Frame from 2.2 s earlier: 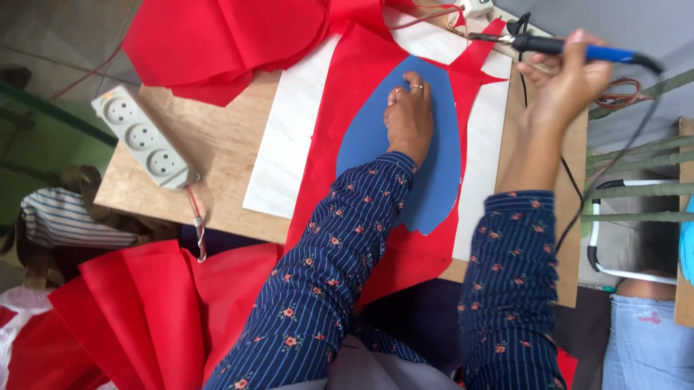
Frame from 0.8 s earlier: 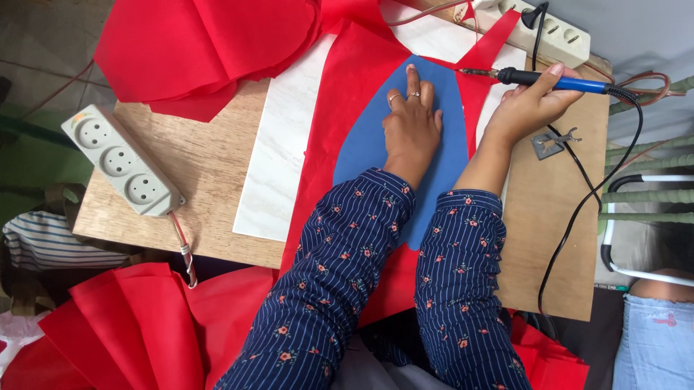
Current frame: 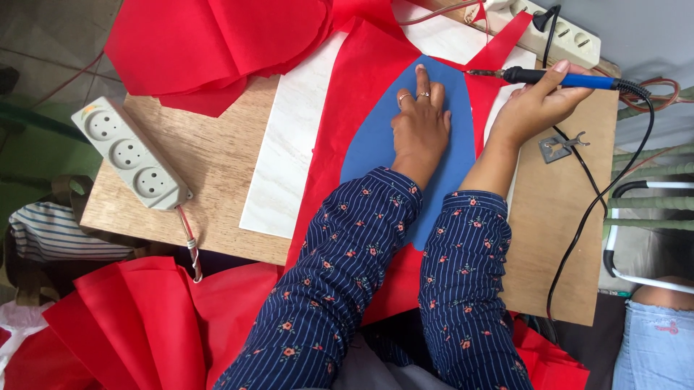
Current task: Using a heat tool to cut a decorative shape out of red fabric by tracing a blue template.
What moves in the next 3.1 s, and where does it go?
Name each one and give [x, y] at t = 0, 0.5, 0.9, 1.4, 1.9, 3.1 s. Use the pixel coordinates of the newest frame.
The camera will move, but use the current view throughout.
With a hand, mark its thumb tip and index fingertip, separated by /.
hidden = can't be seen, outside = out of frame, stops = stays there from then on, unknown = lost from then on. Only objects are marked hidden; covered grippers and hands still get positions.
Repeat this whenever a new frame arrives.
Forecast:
blue and black soldering iron: [551, 78] [549, 77] [541, 71] [526, 65] [512, 59] [515, 55]
right hand: [569, 68]/[569, 67] [565, 66]/[568, 64] [556, 59]/[557, 56] [538, 51]/[531, 55] [523, 46]/[516, 52] [521, 44]/[517, 45]

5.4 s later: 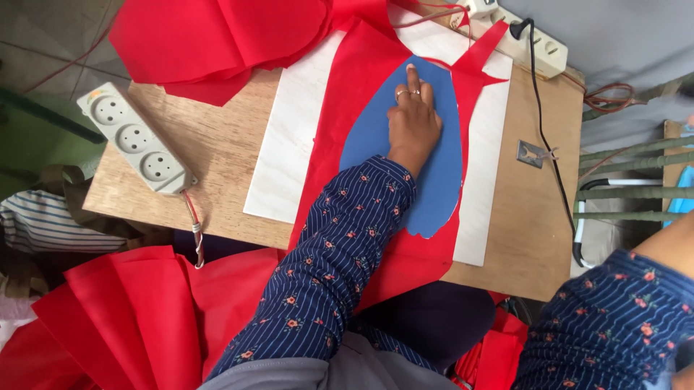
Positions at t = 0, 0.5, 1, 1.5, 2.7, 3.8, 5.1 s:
blue and black soldering iron: hidden [688, 267] [602, 155] [490, 10] [476, 9] [475, 15] [454, 12]

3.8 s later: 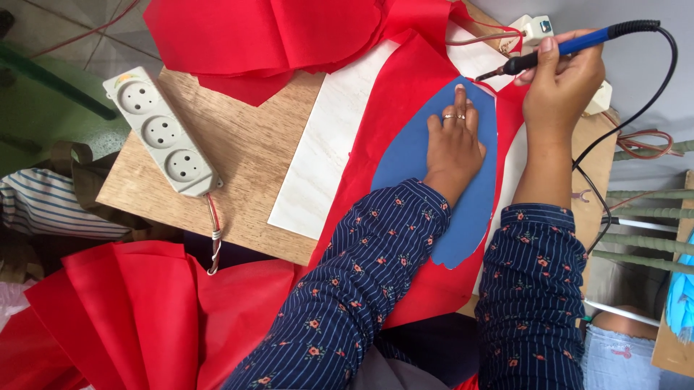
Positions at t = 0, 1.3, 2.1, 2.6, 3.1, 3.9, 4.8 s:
blue and black soldering iron: [553, 52] [533, 47] [518, 55] [510, 58] [512, 53] [529, 37] [535, 30]
right hand: [554, 36]/[554, 43] [531, 30]/[532, 40] [513, 40]/[517, 49] [506, 45]/[509, 52] [507, 39]/[511, 47] [525, 22]/[529, 31] [538, 12]/[539, 18]

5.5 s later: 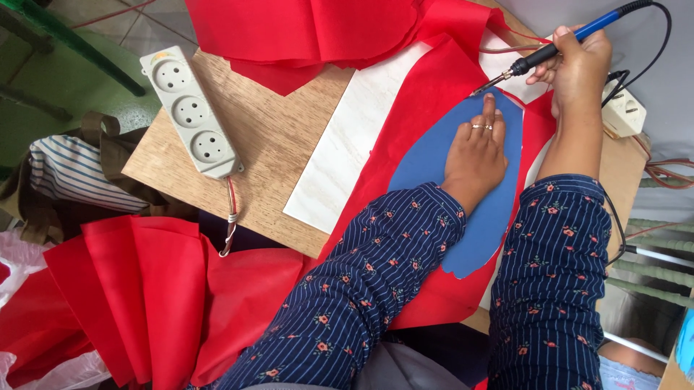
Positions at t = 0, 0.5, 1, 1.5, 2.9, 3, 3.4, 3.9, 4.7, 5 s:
blue and black soldering iron: [561, 46] [552, 49] [541, 53] [534, 54] [527, 59] [526, 57] [541, 52] [536, 50] [551, 46] [574, 40]
left hand: [503, 147]/[499, 110] [499, 141]/[502, 112] [500, 139]/[502, 112] [503, 141]/[506, 116] [504, 141]/[507, 127] [504, 140]/[507, 127] [504, 142]/[507, 127] [505, 138]/[507, 125] [506, 142]/[509, 123] [506, 143]/[508, 128]
right hand: [560, 29]/[560, 35] [549, 34]/[552, 38] [536, 39]/[541, 44] [529, 38]/[536, 42] [523, 42]/[529, 48] [523, 41]/[529, 45] [539, 34]/[546, 38] [528, 37]/[536, 44] [547, 30]/[552, 39] [578, 21]/[583, 30]

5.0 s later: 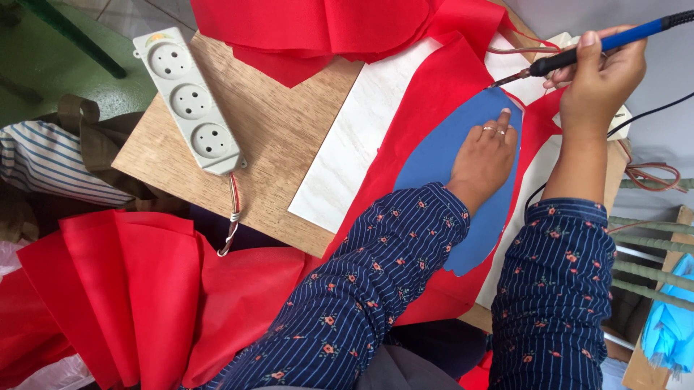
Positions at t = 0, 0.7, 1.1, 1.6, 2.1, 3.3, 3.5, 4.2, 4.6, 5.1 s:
blue and black soldering iron: [586, 50] [594, 52] [599, 54] [605, 70] [598, 73] [582, 61] [584, 56] [581, 56] [572, 55] [561, 55]
right hand: [592, 31]/[595, 40] [603, 33]/[603, 43] [614, 38]/[613, 46] [619, 53]/[614, 60] [608, 56]/[603, 63] [590, 45]/[588, 52] [591, 40]/[591, 46] [586, 39]/[588, 45] [575, 39]/[579, 43] [559, 39]/[563, 45]

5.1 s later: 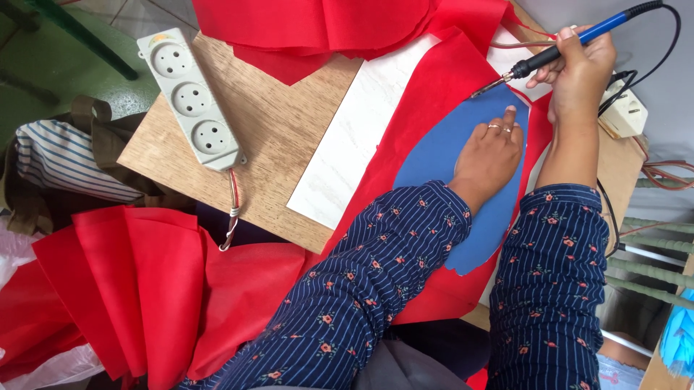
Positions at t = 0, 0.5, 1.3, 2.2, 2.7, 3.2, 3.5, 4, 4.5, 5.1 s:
blue and black soldering iron: [566, 46] [561, 48] [561, 47] [550, 51] [533, 59] [526, 64] [525, 63] [519, 64] stops
right hand: [564, 29]/[568, 35] [557, 33]/[560, 40] [558, 30]/[562, 36] [546, 35]/[551, 39] [527, 42]/[535, 47] [520, 46]/[526, 54] [521, 46]/[528, 53] [513, 49]/[520, 53] stops

